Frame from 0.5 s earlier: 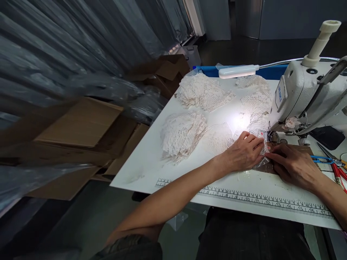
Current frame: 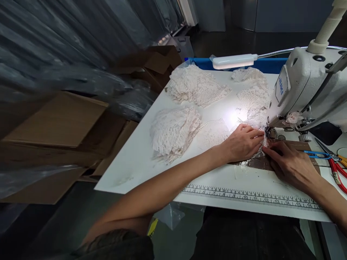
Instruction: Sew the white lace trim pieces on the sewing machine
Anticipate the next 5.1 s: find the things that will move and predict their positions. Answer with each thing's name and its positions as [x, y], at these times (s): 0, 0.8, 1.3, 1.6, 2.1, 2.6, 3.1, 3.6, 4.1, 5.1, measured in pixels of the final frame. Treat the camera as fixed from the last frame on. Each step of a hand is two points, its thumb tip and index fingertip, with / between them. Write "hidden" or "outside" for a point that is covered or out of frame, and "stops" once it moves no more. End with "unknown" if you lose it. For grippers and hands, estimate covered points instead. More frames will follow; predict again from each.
white lace piece: [256, 130] [256, 128] [256, 127] [256, 126] [257, 124] [257, 120] [257, 120] [256, 121] stops
left hand: [262, 143]/[264, 139] [262, 142]/[265, 139] [261, 142]/[264, 140] [262, 142]/[262, 140] [263, 140]/[264, 138] [263, 135]/[264, 131] [266, 141]/[264, 142] [264, 137]/[265, 141] [266, 138]/[263, 141] [262, 143]/[262, 143]
right hand: [271, 155]/[264, 149] [272, 153]/[264, 147] [272, 154]/[264, 147] [273, 152]/[264, 147] [273, 151]/[265, 144] [277, 147]/[270, 137] [284, 144]/[278, 140] [284, 143]/[281, 145] [279, 144]/[271, 140] [279, 145]/[269, 140]

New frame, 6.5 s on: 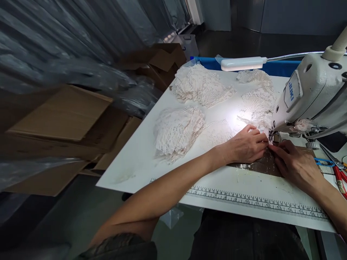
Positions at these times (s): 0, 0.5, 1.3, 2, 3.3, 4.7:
white lace piece: [258, 124] [258, 123] [258, 117] [262, 118] stops
white lace piece: [216, 134] [216, 134] [216, 134] [217, 122] [264, 188] [254, 167]
left hand: [265, 149]/[265, 148] [266, 149]/[266, 142] [267, 144]/[268, 131] [242, 134]/[235, 133] [286, 177]/[279, 169] [267, 156]/[267, 153]
right hand: [277, 155]/[269, 146] [276, 154]/[270, 143] [302, 142]/[296, 139] [283, 162]/[274, 154] [288, 185]/[268, 157] [264, 171]/[259, 155]

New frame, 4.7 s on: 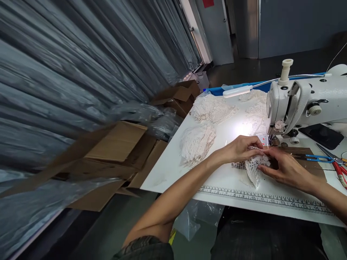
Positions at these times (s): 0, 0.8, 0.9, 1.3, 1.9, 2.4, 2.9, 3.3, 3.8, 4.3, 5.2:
white lace piece: [256, 166] [255, 166] [248, 165] [256, 152] [253, 150] [252, 152] [253, 150] stops
left hand: [263, 153]/[262, 151] [255, 151]/[253, 153] [259, 145]/[257, 149] [265, 159]/[261, 150] [261, 158]/[260, 156] [261, 162]/[259, 164] [261, 157]/[262, 159] [262, 161]/[262, 162] [264, 158]/[266, 144] [260, 162]/[258, 163] [261, 161]/[259, 163]
right hand: [260, 165]/[257, 154] [255, 170]/[263, 176] [250, 170]/[259, 172] [281, 167]/[282, 168] [269, 167]/[263, 162] [270, 155]/[263, 149] [273, 152]/[266, 146] [272, 150]/[270, 144] [273, 155]/[265, 149] [277, 151]/[269, 143] [274, 156]/[265, 150]

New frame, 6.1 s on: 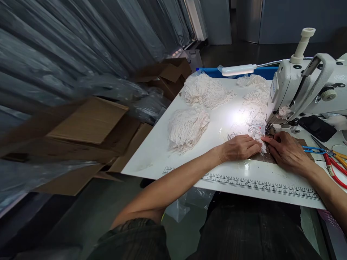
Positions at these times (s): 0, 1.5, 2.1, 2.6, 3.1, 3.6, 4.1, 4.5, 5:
white lace piece: [251, 139] [251, 138] [253, 137] [253, 135] [254, 128] [255, 122] stops
left hand: [260, 150]/[259, 148] [261, 155]/[257, 149] [258, 145]/[257, 139] [258, 147]/[259, 137] [263, 139]/[261, 134] [262, 138]/[263, 133] stops
right hand: [268, 146]/[261, 138] [271, 152]/[261, 150] [272, 152]/[260, 149] [272, 151]/[259, 148] [271, 149]/[261, 143] [271, 147]/[261, 141] [275, 144]/[265, 141] stops

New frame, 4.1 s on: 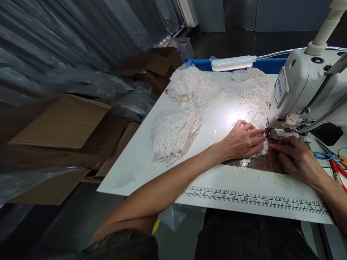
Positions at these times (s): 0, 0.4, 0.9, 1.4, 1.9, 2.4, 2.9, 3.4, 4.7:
white lace piece: [256, 126] [256, 126] [257, 126] [256, 126] [256, 126] [255, 124] [255, 123] [254, 122] [253, 119]
left hand: [263, 144]/[265, 139] [263, 145]/[265, 139] [262, 145]/[265, 140] [262, 145]/[265, 140] [263, 145]/[265, 138] [263, 146]/[263, 138] [263, 146]/[262, 139] [263, 146]/[263, 142] [265, 136]/[263, 139]

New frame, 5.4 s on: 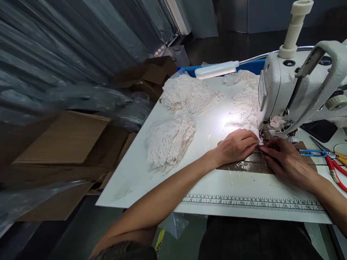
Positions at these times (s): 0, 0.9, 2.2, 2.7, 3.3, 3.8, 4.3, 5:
white lace piece: [245, 125] [246, 126] [243, 116] [242, 116] [247, 136] [246, 120] [247, 131] [246, 124]
blue thread snips: [311, 153] [318, 154] [265, 134] [263, 134] [300, 147] [303, 146] stops
left hand: [257, 143]/[257, 145] [258, 144]/[259, 146] [256, 139]/[256, 126] [256, 139]/[256, 127] [247, 130]/[249, 120] [258, 137]/[258, 138] [259, 170]/[255, 172] [258, 141]/[257, 144]
right hand: [266, 156]/[258, 149] [306, 150]/[298, 141] [260, 138]/[264, 139] [257, 137]/[264, 140] [290, 148]/[288, 141] [268, 153]/[259, 145] [267, 153]/[259, 143] [268, 153]/[259, 146]

